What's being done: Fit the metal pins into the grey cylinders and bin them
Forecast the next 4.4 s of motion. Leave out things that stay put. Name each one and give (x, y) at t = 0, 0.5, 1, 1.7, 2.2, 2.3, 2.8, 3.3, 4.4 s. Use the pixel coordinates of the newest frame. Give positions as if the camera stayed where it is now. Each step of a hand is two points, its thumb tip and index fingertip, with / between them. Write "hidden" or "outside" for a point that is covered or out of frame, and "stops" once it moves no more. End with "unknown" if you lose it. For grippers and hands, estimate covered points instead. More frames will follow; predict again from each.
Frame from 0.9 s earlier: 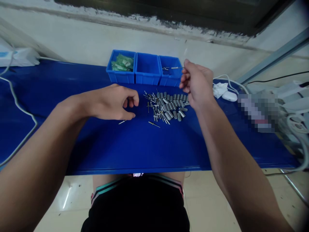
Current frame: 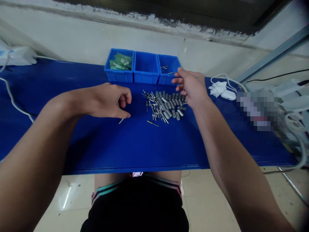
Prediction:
thin metal pin: (122, 120) (126, 115) (130, 113) (146, 76) (177, 69) (177, 67) hidden hidden hidden
left hand: (127, 114)/(127, 107) (123, 117)/(128, 111) (126, 115)/(131, 110) (143, 86)/(145, 75) (144, 100)/(146, 96) (144, 100)/(147, 96) (148, 110)/(150, 102) (152, 120)/(156, 113) (142, 111)/(146, 110)
right hand: (178, 66)/(175, 76) (175, 68)/(174, 76) (173, 65)/(172, 75) (149, 73)/(154, 81) (179, 60)/(178, 75) (178, 61)/(177, 75) (176, 67)/(173, 77) (169, 71)/(167, 79) (164, 74)/(165, 81)

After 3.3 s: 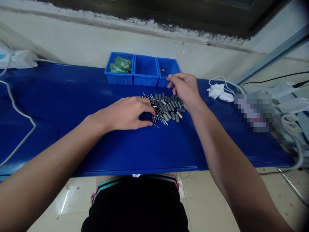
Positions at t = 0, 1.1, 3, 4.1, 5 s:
thin metal pin: hidden hidden hidden (147, 90) (193, 71)
left hand: (152, 122)/(155, 115) (142, 114)/(146, 112) (137, 103)/(141, 102) (145, 89)/(148, 86) (151, 122)/(148, 114)
right hand: (168, 74)/(167, 81) (163, 77)/(164, 84) (148, 174)/(143, 179) (142, 98)/(143, 81) (197, 66)/(200, 74)

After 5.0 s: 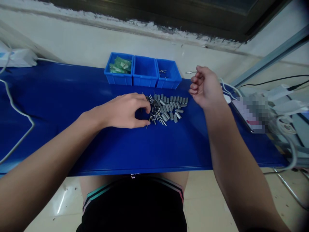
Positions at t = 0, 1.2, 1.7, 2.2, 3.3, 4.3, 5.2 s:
thin metal pin: (148, 122) (148, 119) (149, 117) (147, 116) (151, 100) (147, 88) (205, 53)
thin metal pin: (191, 72) (179, 76) hidden hidden hidden hidden hidden
left hand: (149, 122)/(147, 114) (147, 123)/(147, 119) (145, 120)/(145, 120) (147, 122)/(143, 118) (137, 111)/(144, 109) (143, 87)/(145, 87) (146, 109)/(144, 104)
right hand: (195, 68)/(198, 76) (183, 74)/(182, 80) unknown

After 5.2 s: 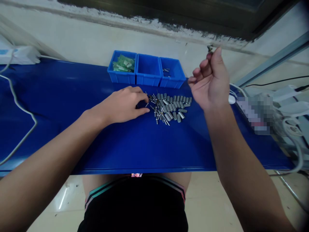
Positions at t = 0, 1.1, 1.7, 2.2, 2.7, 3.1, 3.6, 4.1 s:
thin metal pin: hidden hidden (147, 92) (150, 83) (151, 81) (152, 80) (152, 81) (152, 83)
left hand: (149, 109)/(147, 103) (129, 106)/(140, 101) (145, 88)/(147, 85) (150, 83)/(145, 81) (151, 81)/(141, 80) (151, 81)/(143, 79) (152, 83)/(145, 83) (152, 85)/(146, 85)
right hand: (212, 47)/(201, 63) (174, 72)/(174, 80) (146, 94)/(147, 96) (153, 85)/(152, 89) (152, 86)/(151, 83) (155, 81)/(152, 82) (154, 81)/(152, 83) (153, 83)/(152, 85)

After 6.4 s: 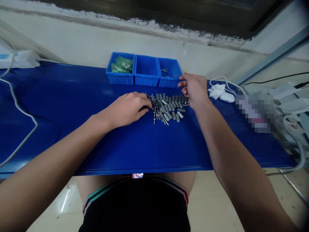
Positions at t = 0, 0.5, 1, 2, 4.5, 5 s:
thin metal pin: hidden hidden (146, 96) (176, 76) hidden hidden
left hand: (147, 109)/(152, 109) (144, 107)/(147, 108) (135, 105)/(141, 99) (158, 118)/(160, 104) (145, 102)/(150, 98) (143, 102)/(148, 101)
right hand: (181, 72)/(180, 79) (179, 68)/(178, 80) (148, 96)/(152, 101) (181, 70)/(179, 81) unknown

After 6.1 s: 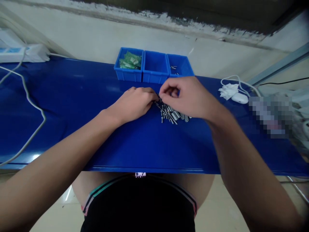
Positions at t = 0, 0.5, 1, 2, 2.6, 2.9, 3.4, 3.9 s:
thin metal pin: hidden hidden (152, 96) (159, 86) (161, 84) (192, 56) (198, 70) (193, 73)
left hand: (150, 100)/(156, 101) (147, 98)/(153, 100) (145, 96)/(154, 95) (157, 84)/(154, 87) (161, 82)/(157, 86) (159, 92)/(155, 92) (157, 107)/(157, 105) (151, 101)/(152, 96)
right hand: (163, 99)/(160, 102) (156, 103)/(157, 102) (155, 99)/(153, 96) (161, 88)/(158, 89) (159, 90)/(153, 80) (201, 51)/(195, 63) (201, 61)/(201, 74) (196, 64)/(194, 75)

